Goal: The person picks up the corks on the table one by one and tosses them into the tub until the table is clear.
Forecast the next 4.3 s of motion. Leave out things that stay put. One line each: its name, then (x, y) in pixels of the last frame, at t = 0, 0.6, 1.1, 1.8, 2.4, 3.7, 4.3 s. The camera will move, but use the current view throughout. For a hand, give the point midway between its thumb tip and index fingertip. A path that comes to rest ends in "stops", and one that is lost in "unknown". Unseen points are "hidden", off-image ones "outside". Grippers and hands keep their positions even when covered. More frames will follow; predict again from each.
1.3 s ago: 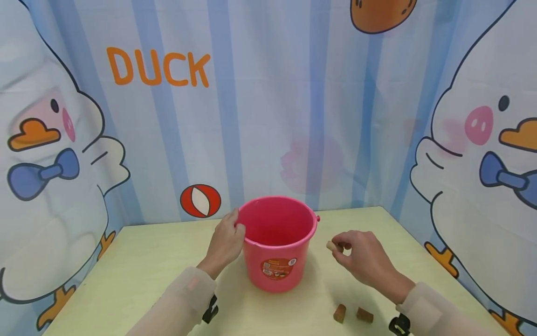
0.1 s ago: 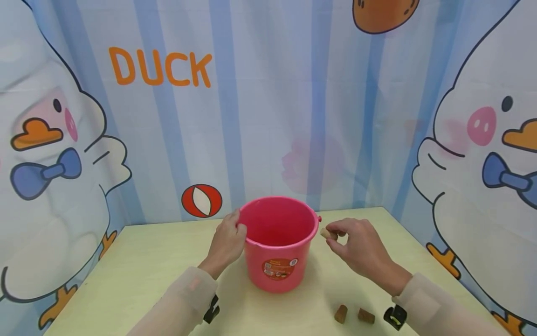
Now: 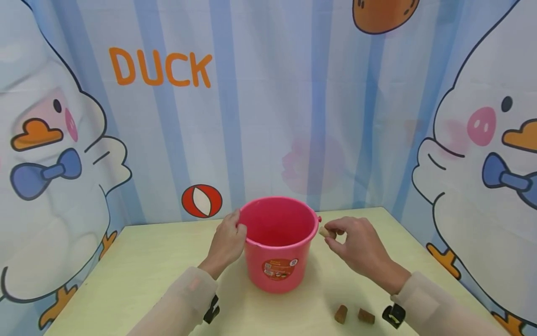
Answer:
tan cork: (326, 233) (319, 226) (311, 221) (301, 221) hidden hidden hidden
right hand: (319, 231) (311, 224) (303, 220) (294, 219) (292, 219) (307, 220) (317, 228)

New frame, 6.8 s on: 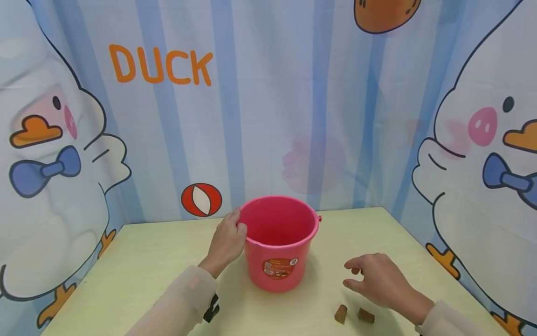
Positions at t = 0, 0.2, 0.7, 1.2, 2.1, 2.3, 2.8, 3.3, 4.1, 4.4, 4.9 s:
brown cork: (366, 315) (366, 315) (366, 315) (366, 315) (363, 314) (363, 314) (362, 310) (357, 298) (349, 279) (348, 273) (343, 263)
right hand: (337, 270) (338, 272) (342, 278) (345, 286) (354, 301) (356, 303) (354, 300) (349, 291) (341, 275) (338, 269) (333, 259)

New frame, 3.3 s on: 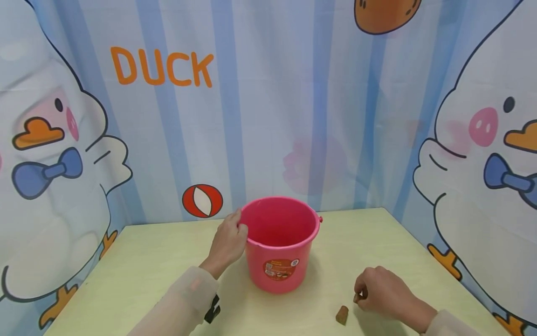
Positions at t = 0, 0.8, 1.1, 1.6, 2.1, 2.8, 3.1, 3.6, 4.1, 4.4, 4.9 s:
brown cork: (358, 299) (351, 280) (348, 274) (344, 264) (339, 255) (331, 241) (327, 234) (317, 228) (307, 224) (303, 223) (299, 224)
right hand: (350, 292) (342, 276) (339, 270) (334, 260) (329, 251) (322, 239) (318, 232) (308, 225) (300, 223) (297, 222) (293, 222)

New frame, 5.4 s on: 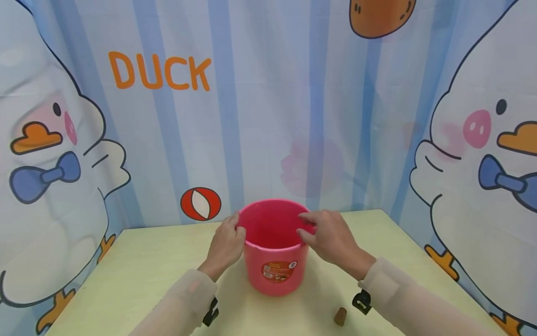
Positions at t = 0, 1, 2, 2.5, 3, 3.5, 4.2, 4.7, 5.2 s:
right hand: (295, 221) (307, 226) (316, 249) (320, 260) (323, 272) (326, 285) (328, 297) (333, 304) (339, 305)

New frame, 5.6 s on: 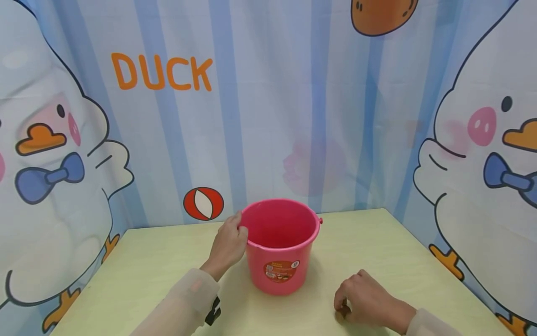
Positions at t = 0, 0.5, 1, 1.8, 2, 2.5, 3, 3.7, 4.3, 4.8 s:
brown cork: (341, 314) (337, 300) (334, 280) (328, 258) (327, 256) (325, 249) (323, 243) (312, 230) (302, 228) (296, 227)
right hand: (337, 301) (330, 293) (326, 276) (320, 257) (320, 255) (318, 247) (314, 241) (304, 232) (296, 228) (290, 228)

